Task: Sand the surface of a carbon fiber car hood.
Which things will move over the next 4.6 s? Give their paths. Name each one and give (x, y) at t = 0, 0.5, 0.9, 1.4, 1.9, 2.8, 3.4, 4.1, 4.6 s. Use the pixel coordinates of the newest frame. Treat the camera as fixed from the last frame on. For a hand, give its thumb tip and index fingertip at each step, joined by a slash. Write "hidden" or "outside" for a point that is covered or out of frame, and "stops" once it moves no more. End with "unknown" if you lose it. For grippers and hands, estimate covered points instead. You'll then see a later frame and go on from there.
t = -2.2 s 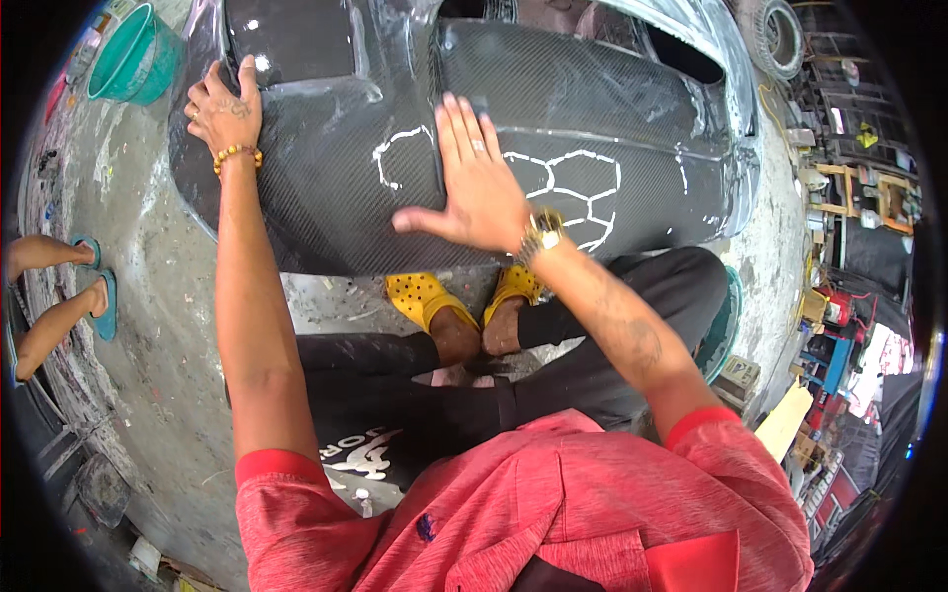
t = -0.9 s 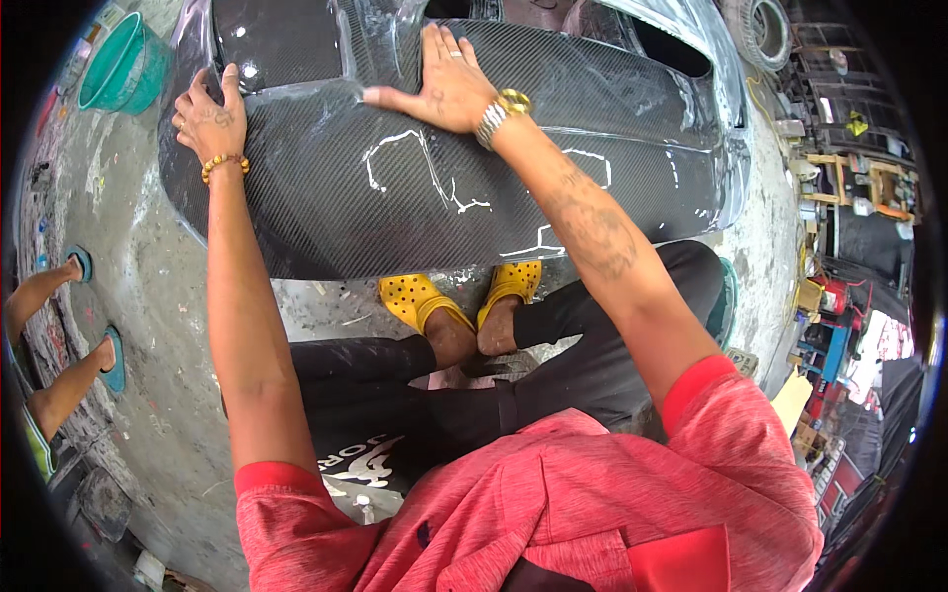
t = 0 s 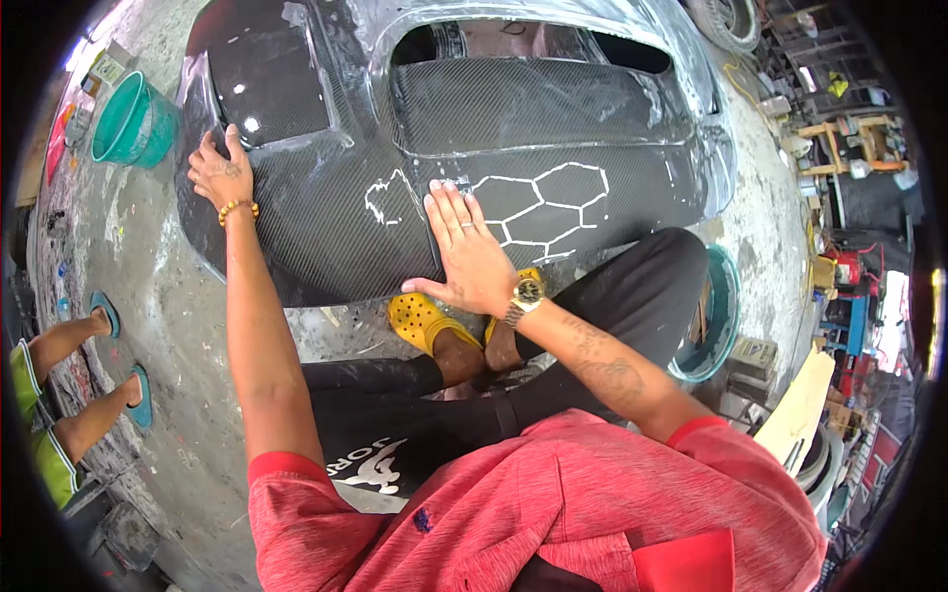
small dark gray sandpaper piece: (456, 192) (438, 161) (442, 135) (429, 106) (456, 143) (494, 233) (472, 234) (470, 253) (467, 263)
left hand: (233, 128)/(208, 133) (227, 125)/(206, 132) (224, 127)/(204, 133) (222, 128)/(205, 133) (174, 159)/(182, 158) (466, 224)/(461, 226) (452, 225)/(449, 216) (456, 238)/(455, 230) (458, 245)/(456, 241)
right hand: (389, 261)/(423, 167) (381, 245)/(419, 154) (386, 233)/(425, 139) (384, 191)/(418, 109) (413, 227)/(434, 145) (522, 221)/(492, 206) (493, 227)/(477, 211) (483, 243)/(471, 231) (483, 242)/(472, 233)

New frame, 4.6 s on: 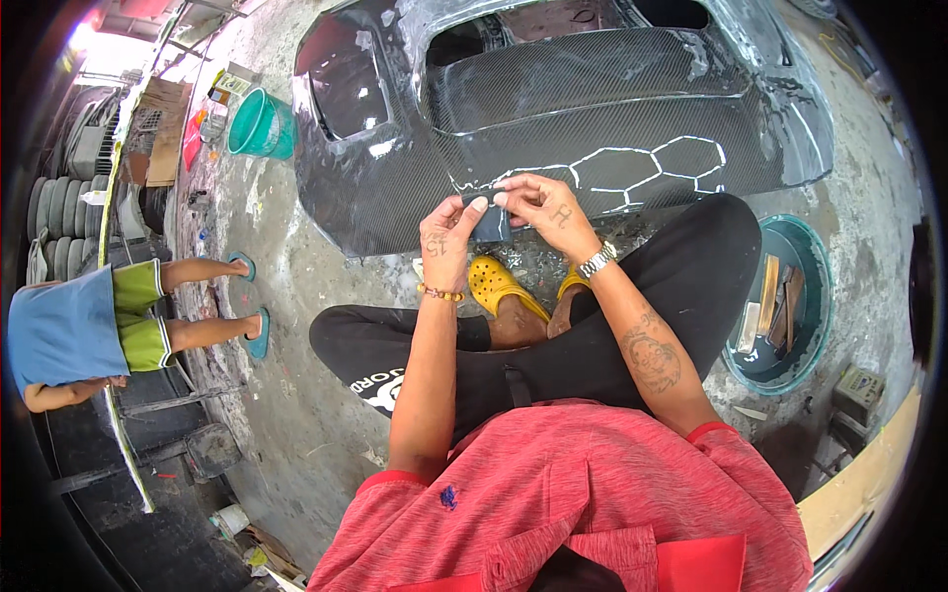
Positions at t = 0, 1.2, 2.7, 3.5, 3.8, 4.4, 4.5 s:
left hand: (479, 203)/(480, 200) (493, 209)/(483, 207) (477, 200)/(479, 197) (483, 209)/(486, 209) (484, 221)/(490, 222) (466, 163)/(461, 156) (465, 134)/(461, 126)
right hand: (500, 199)/(498, 194) (501, 201)/(503, 198) (494, 215)/(494, 205) (500, 206)/(498, 204) (503, 217)/(497, 216) (607, 107)/(604, 84) (677, 69)/(679, 49)

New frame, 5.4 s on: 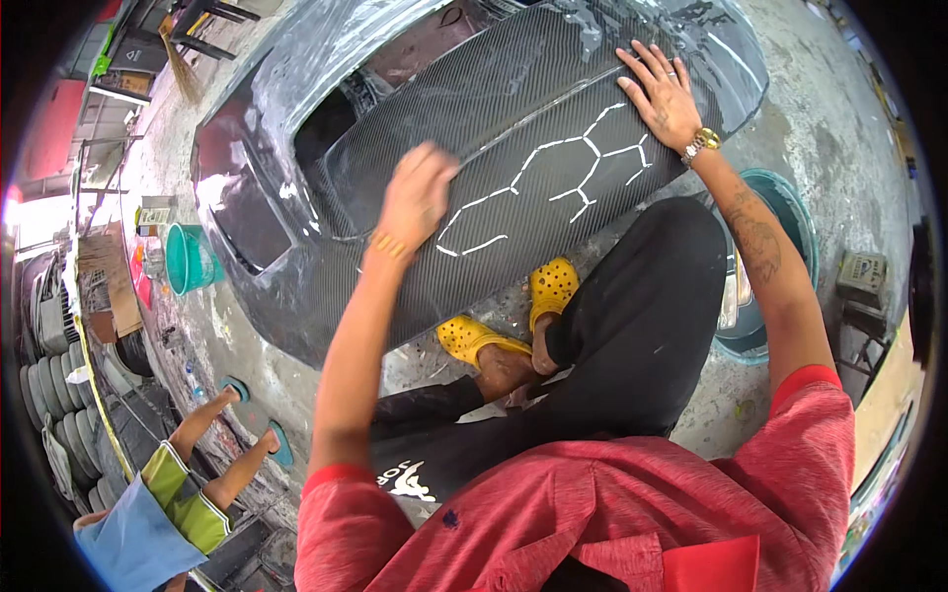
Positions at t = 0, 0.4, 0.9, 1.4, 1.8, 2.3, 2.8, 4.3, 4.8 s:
left hand: (452, 172)/(453, 166) (498, 115)/(497, 113) (407, 212)/(399, 203) (419, 194)/(410, 191) (409, 203)/(400, 201) (353, 234)/(349, 229) (373, 231)/(369, 228) (349, 235)/(351, 229) (351, 237)/(355, 230)

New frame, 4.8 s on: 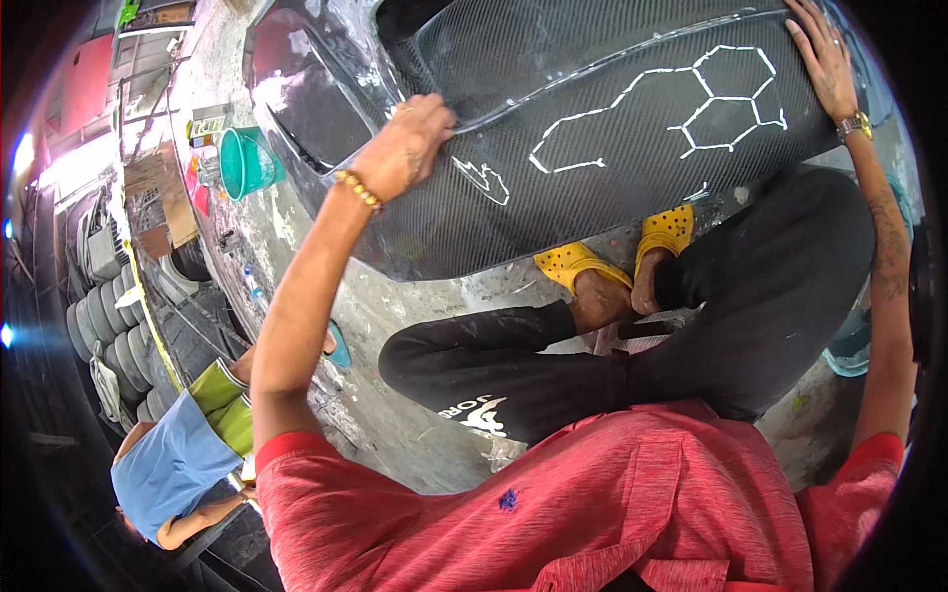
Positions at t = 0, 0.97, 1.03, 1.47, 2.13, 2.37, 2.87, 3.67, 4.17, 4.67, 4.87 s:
small dark gray sandpaper piece: hidden hidden hidden hidden (445, 194) (472, 198) (489, 219) (496, 242) (475, 225) (497, 237) (493, 213)
left hand: (450, 131)/(455, 123) (440, 137)/(450, 131) (439, 138)/(451, 132) (446, 138)/(457, 132) (420, 171)/(421, 169) (447, 186)/(447, 181) (450, 212)/(459, 197) (490, 235)/(485, 228) (443, 229)/(439, 218) (477, 219)/(473, 218) (500, 219)/(485, 217)

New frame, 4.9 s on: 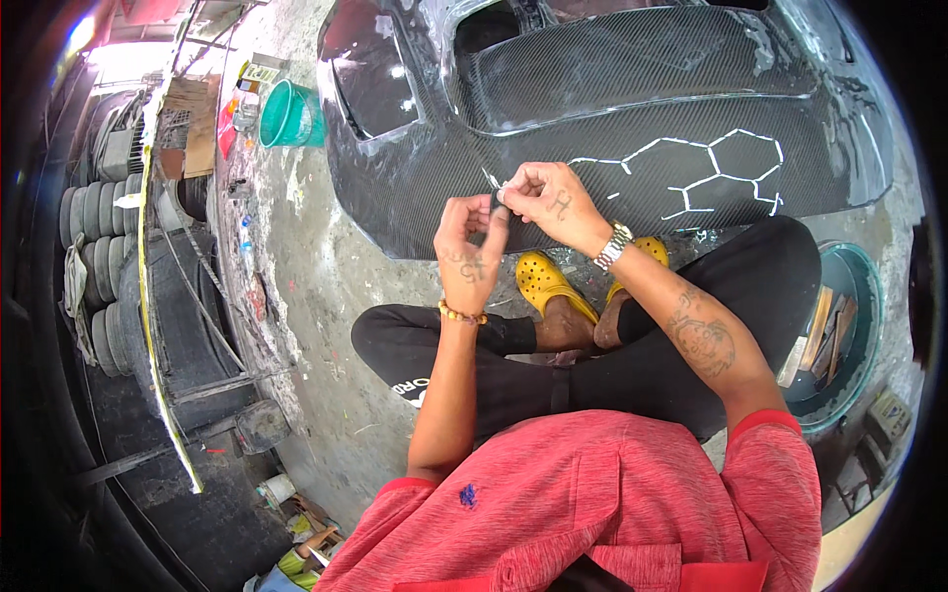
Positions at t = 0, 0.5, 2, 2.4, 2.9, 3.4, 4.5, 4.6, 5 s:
small dark gray sandpaper piece: (498, 204) (485, 215) hidden hidden (469, 112) hidden hidden hidden hidden
left hand: (502, 209)/(490, 205) (479, 205)/(474, 201) (480, 133)/(483, 129) (479, 129)/(482, 127) (473, 115)/(473, 106) (482, 125)/(482, 121) (485, 123)/(484, 119) (486, 131)/(486, 126) (480, 131)/(485, 127)
right hand: (504, 193)/(509, 199) (491, 214)/(489, 206) unknown

